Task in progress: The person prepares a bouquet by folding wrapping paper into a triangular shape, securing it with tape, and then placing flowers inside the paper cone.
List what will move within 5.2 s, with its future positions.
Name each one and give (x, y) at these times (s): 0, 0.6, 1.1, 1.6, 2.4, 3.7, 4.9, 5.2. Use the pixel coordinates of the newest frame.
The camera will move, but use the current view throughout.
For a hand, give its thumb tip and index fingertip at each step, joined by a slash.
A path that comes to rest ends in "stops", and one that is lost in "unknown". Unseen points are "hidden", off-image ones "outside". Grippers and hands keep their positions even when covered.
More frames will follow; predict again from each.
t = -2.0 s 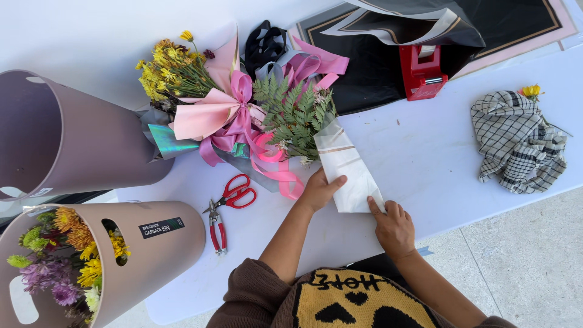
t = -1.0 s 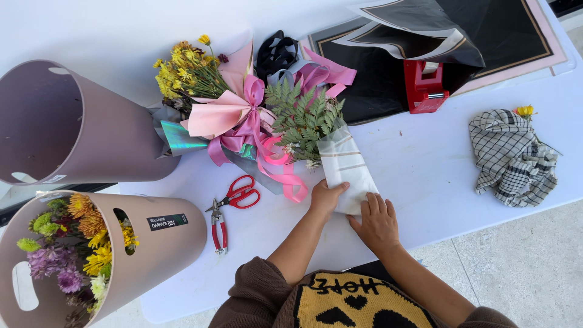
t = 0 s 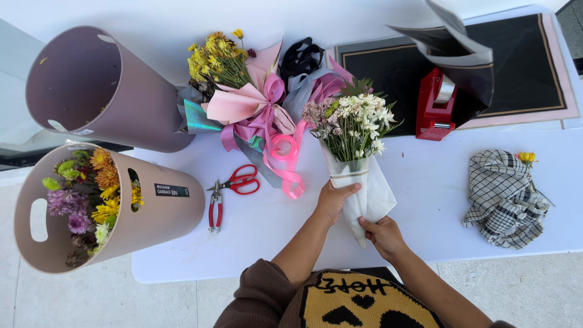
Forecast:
white flower bouquet in white paper cone: (353, 159) (343, 164) (345, 161) (344, 160) (339, 160) (337, 151) stops
left hand: (363, 182)/(352, 177) (353, 176)/(341, 175) (355, 172)/(342, 172) (354, 172)/(343, 172) (358, 211)/(365, 206) (350, 200)/(355, 179) (351, 196)/(353, 179) (353, 195)/(353, 178)
right hand: (358, 215)/(359, 210) (356, 220)/(355, 223) (361, 222)/(357, 228) (362, 227)/(360, 229) (366, 228)/(371, 232) (364, 202)/(368, 204) (365, 193)/(365, 201) (360, 192)/(371, 188)

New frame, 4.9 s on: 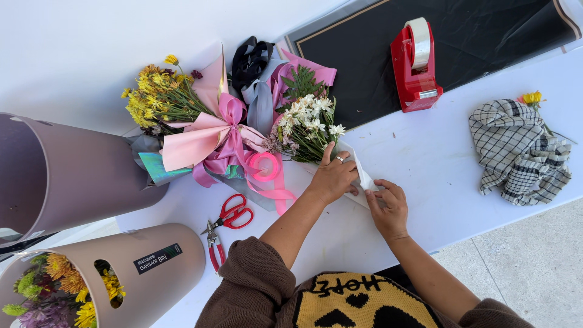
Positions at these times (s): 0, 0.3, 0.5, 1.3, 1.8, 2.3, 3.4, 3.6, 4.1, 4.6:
white flower bouquet in white paper cone: (324, 149) (323, 150) (324, 151) (322, 157) (330, 154) (333, 148) (333, 161) (337, 166) (337, 178) (344, 181)
left hand: (357, 195)/(353, 176) (358, 193)/(352, 174) (357, 198)/(350, 180) (354, 202)/(355, 185) (361, 200)/(358, 185) (370, 193)/(369, 172) (367, 187)/(367, 183) (376, 186)/(371, 186) (386, 189)/(384, 193) (400, 189)/(399, 171)
right hand: (370, 191)/(373, 198) (364, 190)/(376, 182) (367, 184)/(374, 179) (360, 213)/(366, 195) (371, 204)/(376, 197) (381, 198)/(385, 193) (391, 206)/(395, 198) (403, 202)/(404, 195) (420, 186)/(417, 187) (426, 187)/(423, 184)

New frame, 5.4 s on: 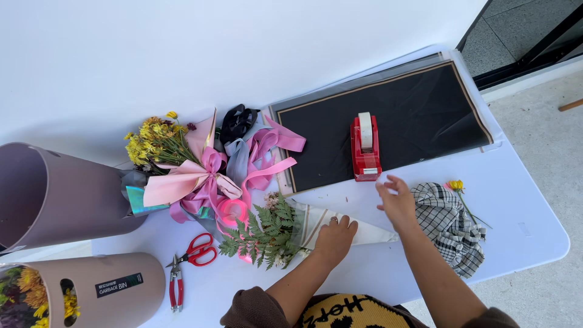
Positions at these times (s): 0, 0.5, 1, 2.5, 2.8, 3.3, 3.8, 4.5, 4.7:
strip of clear tape: hidden hidden hidden hidden (368, 158) (363, 169) (363, 173) (367, 176) (368, 181)
right hand: (378, 184)/(388, 177) (372, 158)/(373, 158) (377, 165)/(379, 159) (368, 157)/(370, 163) (366, 163)/(368, 166) (366, 178)/(371, 183) (361, 181)/(365, 196) (364, 181)/(370, 193) (364, 187)/(370, 199)

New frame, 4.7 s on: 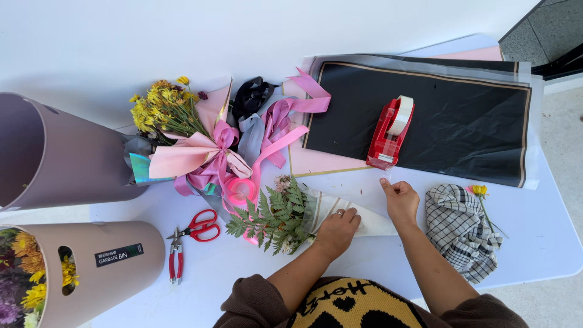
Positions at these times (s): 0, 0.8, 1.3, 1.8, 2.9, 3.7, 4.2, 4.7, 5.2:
white flower bouquet in white paper cone: (305, 216) (307, 213) (307, 215) (308, 211) (325, 205) (320, 204) (318, 211) (315, 196) (296, 202)
strip of clear tape: (387, 174) (363, 231) (364, 235) (367, 239) (373, 226) hidden hidden hidden hidden
left hand: (355, 226)/(356, 218) (358, 227)/(354, 216) (356, 238)/(363, 223) (355, 226)/(360, 219) (359, 226)/(362, 222) (356, 224)/(361, 217) (350, 235)/(354, 226) (345, 291)/(348, 286) (313, 259)/(302, 243)
right hand: (382, 179)/(387, 193) (364, 235)/(365, 250) (363, 236)/(365, 252) (366, 243)/(363, 252) (373, 227)/(368, 235) (371, 240)/(366, 230) (358, 242)/(362, 223) (350, 247)/(351, 234) (330, 253)/(321, 218)

